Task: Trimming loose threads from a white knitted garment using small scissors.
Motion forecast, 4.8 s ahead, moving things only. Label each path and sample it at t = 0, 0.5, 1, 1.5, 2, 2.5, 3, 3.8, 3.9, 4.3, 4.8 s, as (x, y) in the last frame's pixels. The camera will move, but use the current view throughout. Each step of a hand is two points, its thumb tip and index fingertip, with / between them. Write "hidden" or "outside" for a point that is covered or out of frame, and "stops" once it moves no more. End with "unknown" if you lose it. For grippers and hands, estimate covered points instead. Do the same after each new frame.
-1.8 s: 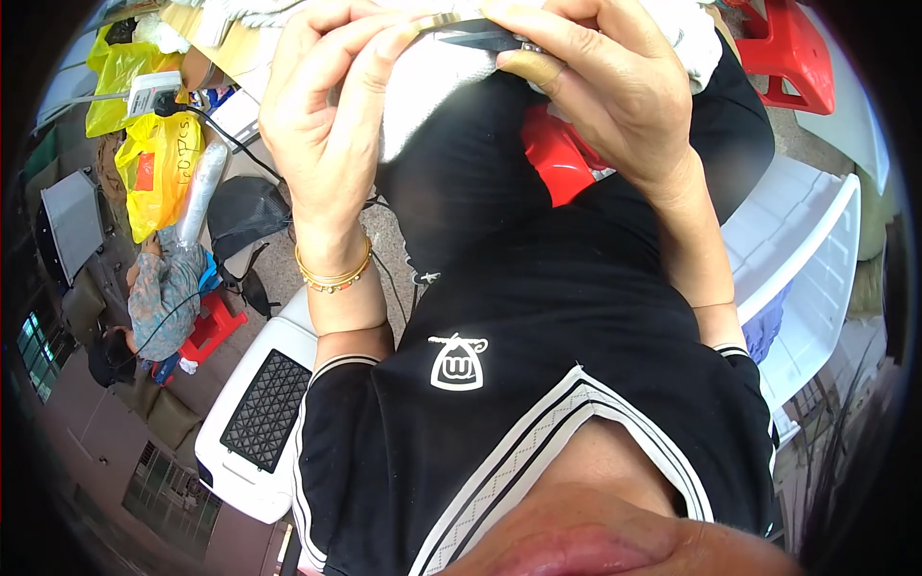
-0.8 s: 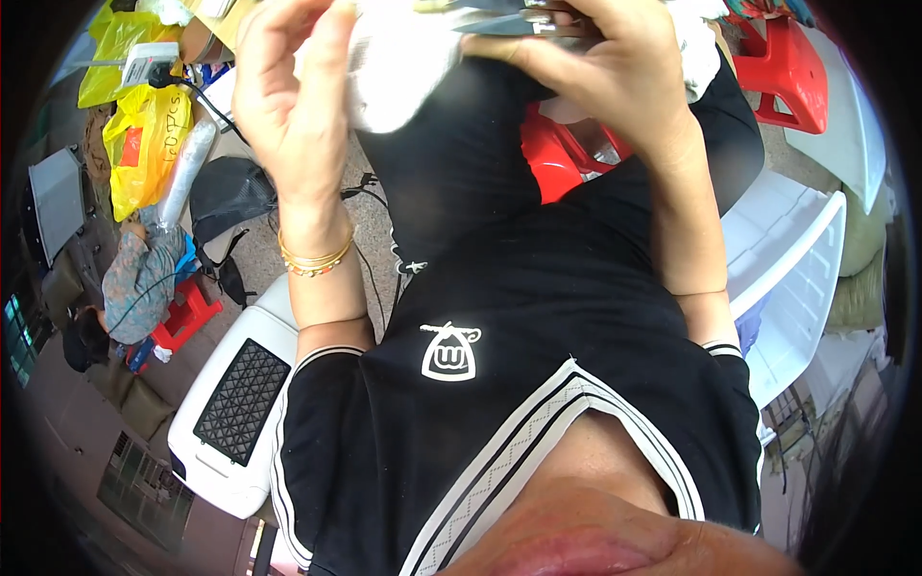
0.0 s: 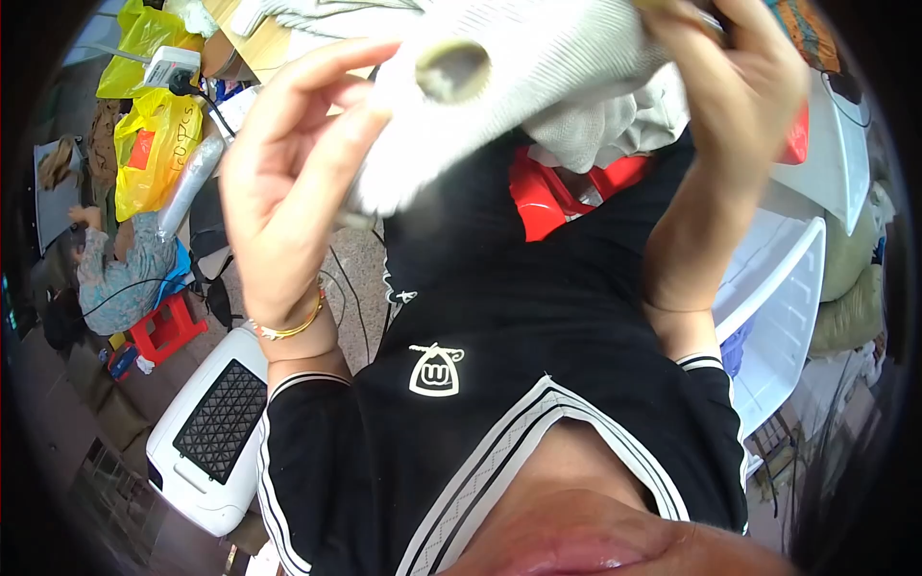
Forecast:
white knitted garment: (526, 65) (492, 67) (470, 93) (493, 82) (483, 82) (479, 85) (478, 82) (490, 52) (483, 51) (481, 50) (449, 96)
small thread scissors: (699, 17) (591, 16) (534, 58) (556, 52) (521, 46) (513, 44) (506, 41) (571, 34) (579, 33) (608, 33) (498, 75)
left hand: (371, 105)/(372, 42) (404, 83)/(397, 44) (402, 68)/(402, 12) (443, 57)/(444, 18) (429, 54)/(426, 19) (435, 59)/(430, 27) (438, 58)/(432, 25) (342, 75)/(347, 40) (355, 96)/(351, 59) (400, 99)/(394, 60) (420, 89)/(418, 54)
right hand: outside (589, 33)/outside (515, 56)/(475, 1) (530, 76)/(517, 30) (515, 80)/(524, 10) (514, 71)/(518, 12) (513, 67)/(519, 16) (550, 15)/outside (546, 15)/outside (541, 40)/outside (484, 81)/(452, 32)

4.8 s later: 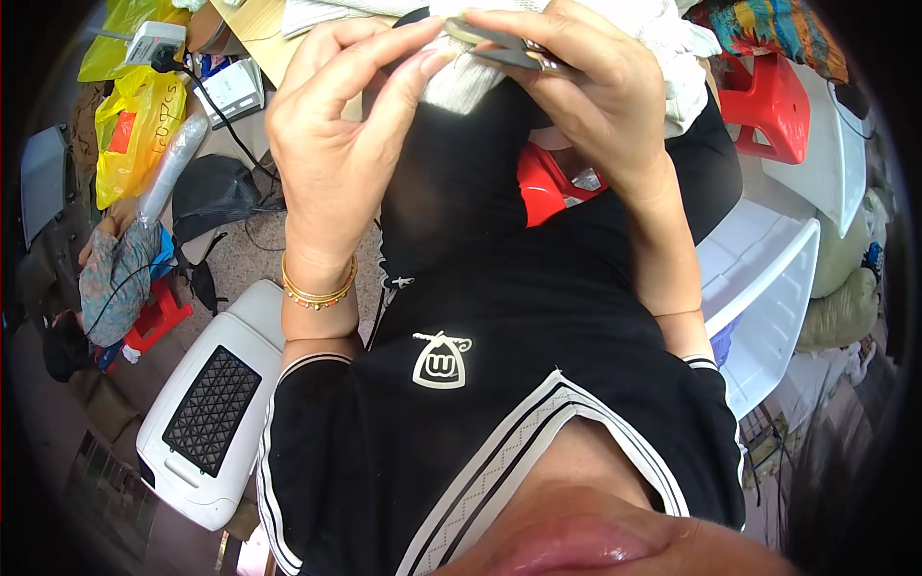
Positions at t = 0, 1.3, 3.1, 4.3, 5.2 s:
white knitted garment: (468, 72) (472, 51) (476, 45) (464, 38) (470, 34)
small thread scissors: (526, 53) (535, 20) (547, 29) (536, 15) (517, 26)
left hand: (434, 62)/(436, 23) (432, 55)/(421, 27) (458, 45)/(419, 20) (424, 12)/(413, 2) (415, 2)/outside
right hand: (509, 59)/(479, 2) (487, 27)/(485, 25) (519, 50)/(481, 9) (485, 18)/(471, 9) (529, 37)/outside

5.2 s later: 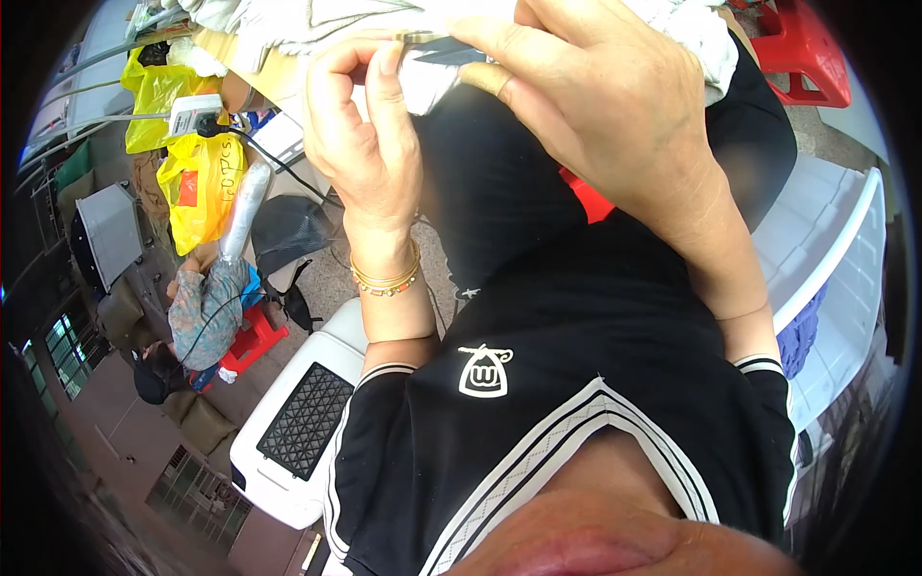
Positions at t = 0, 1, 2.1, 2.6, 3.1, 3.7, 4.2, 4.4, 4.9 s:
white knitted garment: (436, 69) (432, 71) (442, 59) (449, 59) (460, 19) (471, 52) (477, 57) stops
small thread scissors: (458, 55) (439, 53) (512, 39) (500, 37) (486, 49) (518, 29) (492, 34) (491, 35) (476, 41)
left hand: (387, 50)/(380, 49) (409, 58)/(392, 53) (409, 74)/(387, 65) (399, 66)/(409, 17) (403, 72)/(429, 10) (442, 50)/(441, 19) (450, 58)/(444, 23) (456, 59)/(446, 21) (463, 60)/(454, 19)
right hand: (478, 59)/(468, 16) (476, 35)/outside (521, 62)/(514, 1) (476, 67)/outside (480, 45)/(459, 25) (510, 55)/outside (520, 55)/outside (522, 52)/(495, 2) (498, 12)/outside

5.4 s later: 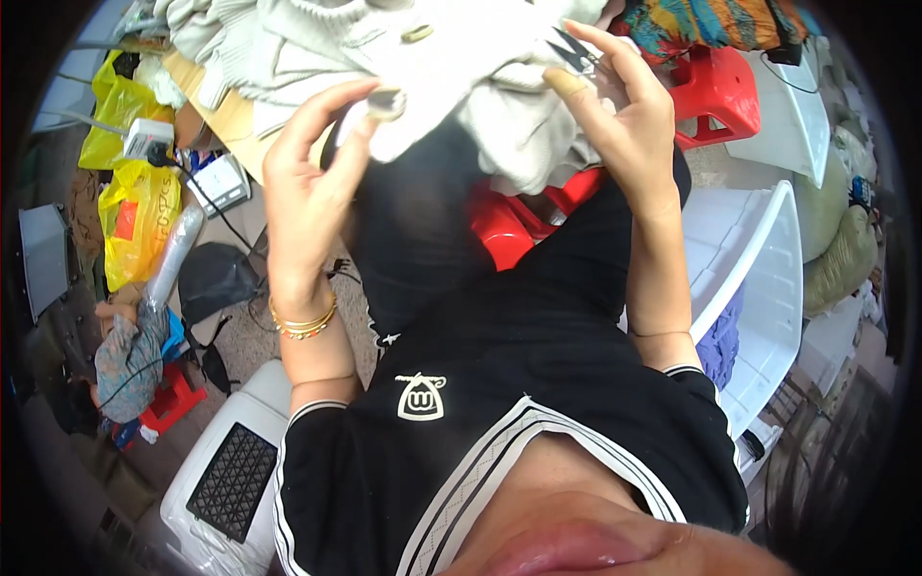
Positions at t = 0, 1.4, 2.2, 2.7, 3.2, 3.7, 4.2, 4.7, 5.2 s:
white knitted garment: (461, 65) (457, 72) (458, 71) (453, 78) (442, 117) (431, 135) (388, 136) stops
small thread scissors: (588, 62) (625, 161) (604, 192) (557, 165) (668, 161) (550, 171) (476, 172) (467, 164) (465, 164)
left hand: (371, 121)/(371, 84) (176, 154)/(173, 139) (199, 152)/(178, 147) (170, 177)/(152, 174) (263, 195)/(255, 188) (275, 179)/(262, 173) (270, 180)/(259, 177) stops
right hand: (557, 77)/(570, 35) (624, 145)/(631, 131) (585, 174)/(600, 142) (559, 155)/(556, 123) (661, 152)/(652, 125) (533, 178)/(531, 139) (466, 194)/(468, 136) (462, 183)/(464, 136) (463, 183)/(463, 139)

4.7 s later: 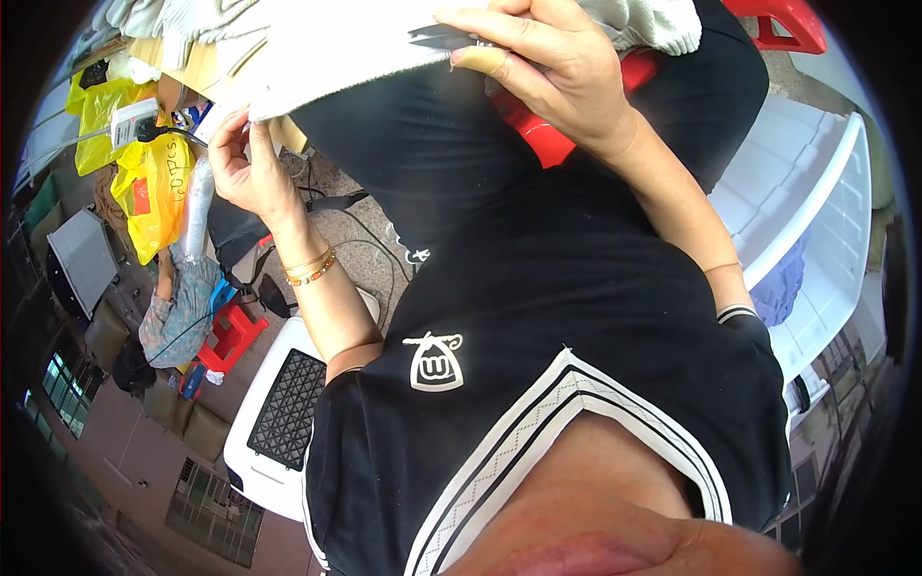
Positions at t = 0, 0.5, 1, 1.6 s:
white knitted garment: (375, 36) (376, 34) (400, 28) (312, 62)
small thread scissors: (461, 39) (460, 39) (476, 23) (307, 65)
left hand: (257, 114)/(242, 115) (257, 116)/(243, 118) (232, 132)/(214, 134) (215, 144)/(197, 155)
right hand: (460, 64)/(448, 5) (463, 64)/(448, 9) (485, 41)/(450, 1) (346, 74)/(288, 44)

